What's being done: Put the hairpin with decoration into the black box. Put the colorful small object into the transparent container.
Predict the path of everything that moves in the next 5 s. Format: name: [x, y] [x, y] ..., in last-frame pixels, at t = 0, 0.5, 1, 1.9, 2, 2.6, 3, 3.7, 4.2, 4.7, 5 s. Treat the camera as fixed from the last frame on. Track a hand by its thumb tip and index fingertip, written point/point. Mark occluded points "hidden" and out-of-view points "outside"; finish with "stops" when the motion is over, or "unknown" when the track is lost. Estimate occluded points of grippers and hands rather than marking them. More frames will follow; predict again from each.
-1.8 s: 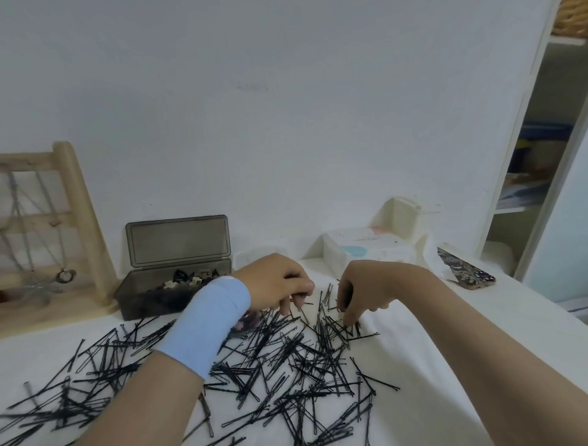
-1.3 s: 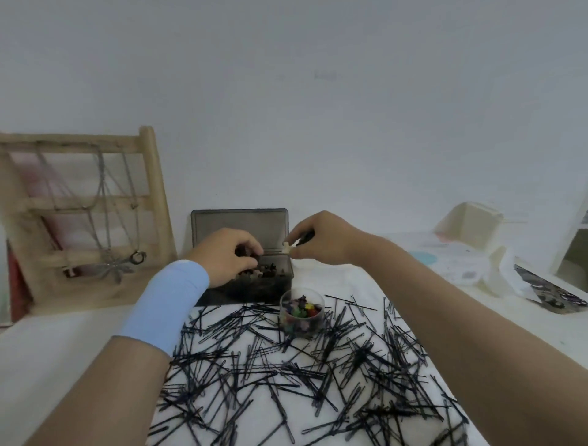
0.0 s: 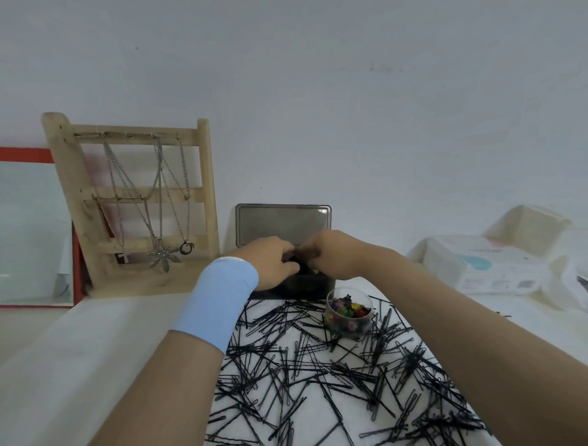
round clear container of colorful clips: [349, 315] [349, 315] [351, 311] [131, 310] [125, 318] [119, 316] stops
round clear lid: hidden hidden [346, 254] [171, 304] [167, 308] [174, 306] [179, 304] stops
pile of black bobby pins: [340, 372] [340, 372] [340, 372] [340, 372] [340, 372] [302, 355] [307, 350] [338, 358] [338, 358] [341, 364] [354, 364]
left hand: [298, 263]/[299, 252] [349, 283]/[347, 262] [362, 325]/[362, 285] [133, 323]/[130, 277] [125, 314]/[136, 270] [244, 344]/[242, 337] [241, 340]/[234, 320] [327, 347]/[327, 314] [307, 309]/[316, 288] [323, 318]/[339, 308] [358, 320]/[361, 301]
right hand: [313, 258]/[293, 260] [390, 243]/[372, 244] [355, 258]/[362, 242] [161, 315]/[176, 290] [161, 304]/[175, 290] [284, 324]/[237, 318] [310, 310]/[269, 316] [380, 313]/[335, 323] [365, 312]/[332, 325] [388, 295]/[351, 299] [416, 305]/[376, 309]

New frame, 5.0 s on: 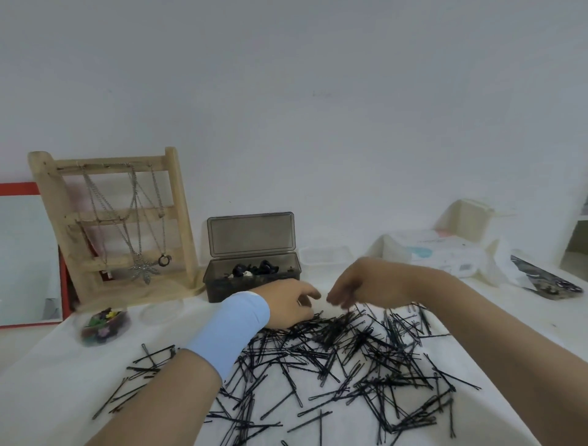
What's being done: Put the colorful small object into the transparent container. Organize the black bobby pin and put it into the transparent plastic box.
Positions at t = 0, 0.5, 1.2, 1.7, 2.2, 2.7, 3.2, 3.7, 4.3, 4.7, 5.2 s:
transparent hinged plastic box: [326, 258] [326, 258] [326, 258] [326, 258] [326, 258] [326, 258] [326, 258] [307, 238] [302, 240] [312, 218] [328, 260]
pile of black bobby pins: [326, 354] [342, 350] [353, 352] [356, 353] [358, 351] [330, 349] stops
left hand: [315, 309]/[320, 293] [357, 304]/[359, 290] [392, 309]/[390, 313] [404, 313]/[407, 322] [378, 300]/[389, 310] [361, 296]/[368, 299] [304, 261]/[307, 245] [299, 217]/[295, 218] [295, 244]/[288, 213] [305, 232]/[298, 203] [311, 257]/[315, 239]
right hand: [362, 291]/[330, 298] [415, 283]/[383, 286] [417, 304]/[406, 300] [418, 293]/[422, 296] [408, 312]/[398, 313] [386, 290]/[371, 293] [335, 273]/[325, 251] [316, 228]/[313, 227] [331, 225]/[319, 222] [335, 213]/[340, 217] [347, 268]/[341, 235]

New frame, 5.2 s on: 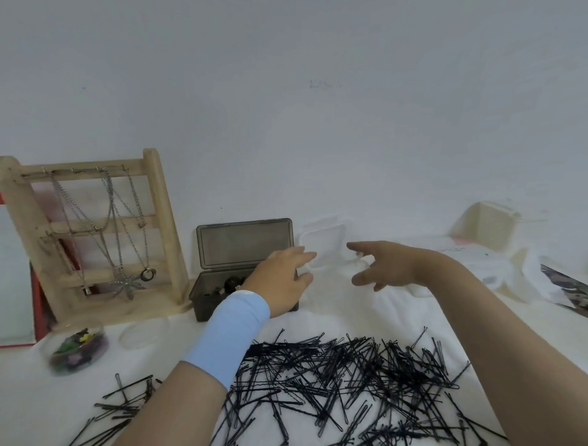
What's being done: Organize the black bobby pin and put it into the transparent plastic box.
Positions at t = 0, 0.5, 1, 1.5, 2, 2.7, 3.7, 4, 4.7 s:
bunch of black bobby pins: hidden hidden hidden hidden hidden hidden [382, 366] [374, 363] [360, 361]
pile of black bobby pins: [331, 375] [331, 375] [348, 388] [350, 399] [354, 412] [351, 410] [312, 395] [308, 395] [306, 392]
left hand: [310, 271]/[316, 250] [316, 280]/[320, 263] [414, 375]/[389, 333] [469, 441]/[411, 354] [444, 399]/[428, 361] [427, 397]/[421, 377] [344, 366]/[350, 361] [375, 391]/[357, 315] [365, 392]/[342, 339]
right hand: [352, 283]/[345, 244] [353, 269]/[348, 259] [462, 367]/[406, 346] [465, 382]/[445, 371] [436, 370]/[430, 349] [465, 390]/[446, 373] [436, 400]/[435, 386] [394, 352]/[375, 329] [380, 377]/[358, 353]

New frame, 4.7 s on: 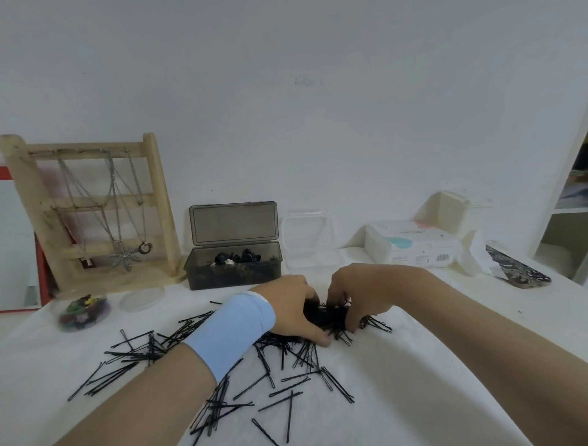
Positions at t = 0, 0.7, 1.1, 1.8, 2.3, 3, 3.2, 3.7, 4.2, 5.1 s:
bunch of black bobby pins: [331, 317] [316, 272] [293, 262] [291, 256] [296, 233] [313, 208] [325, 200] [312, 204] [315, 208] [315, 276]
pile of black bobby pins: [285, 341] [274, 325] stops
left hand: [333, 339]/[317, 303] [287, 277]/[287, 271] [277, 243]/[276, 237] [276, 225]/[286, 223] [302, 228]/[291, 207] [294, 230]/[291, 250] [289, 215]/[306, 235] [276, 206]/[296, 232] [279, 209]/[299, 231] [302, 271]/[306, 256]
right hand: [345, 329]/[329, 313] [311, 273]/[305, 281] [280, 261]/[276, 266] [276, 250]/[271, 250] [286, 223]/[284, 218] [308, 201]/[311, 191] [323, 194]/[323, 185] [309, 202]/[306, 193] [310, 207]/[299, 200] [324, 258]/[312, 267]

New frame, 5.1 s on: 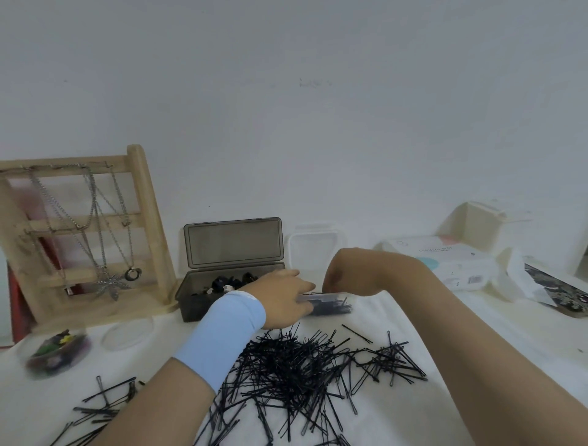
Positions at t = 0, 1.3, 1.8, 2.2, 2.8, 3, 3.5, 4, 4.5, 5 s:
bunch of black bobby pins: hidden [295, 360] [295, 346] [291, 315] [294, 304] [287, 300] [295, 293] [300, 287] [297, 275] [322, 222]
left hand: [312, 300]/[315, 280] [263, 323]/[264, 332] [266, 340]/[269, 324] [259, 315]/[258, 321] [269, 292]/[263, 305] [258, 309]/[258, 308] [259, 303]/[264, 278] [257, 314]/[258, 305] [276, 245]/[292, 233] [286, 237]/[313, 266]
right hand: [336, 284]/[322, 294] [296, 390]/[287, 343] [284, 364]/[294, 350] [279, 326]/[284, 330] [275, 304]/[276, 315] [267, 302]/[273, 315] [275, 303]/[276, 313] [291, 290]/[282, 288] [284, 276]/[275, 272] [313, 219]/[312, 209]

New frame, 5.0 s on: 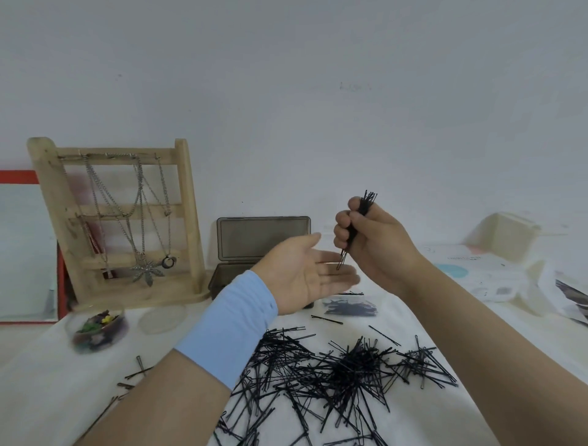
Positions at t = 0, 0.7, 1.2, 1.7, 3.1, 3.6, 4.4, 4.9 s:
bunch of black bobby pins: [356, 223] [345, 227] [341, 257] [348, 296] stops
pile of black bobby pins: [314, 372] [314, 372] [314, 372] [314, 372] [342, 417] [338, 411] [324, 410] [315, 402]
left hand: [322, 235]/[345, 265] [309, 219]/[332, 248] [322, 239]/[333, 220] [326, 285]/[330, 268] [401, 411]/[366, 333] [390, 417]/[365, 343] [346, 364]/[346, 345] [390, 379]/[412, 352]
right hand: [349, 219]/[350, 210] [333, 231]/[327, 219] [339, 259]/[326, 263] [346, 280]/[334, 270] [410, 348]/[387, 340] [422, 381]/[400, 348] [384, 357]/[372, 353] [449, 378]/[438, 369]

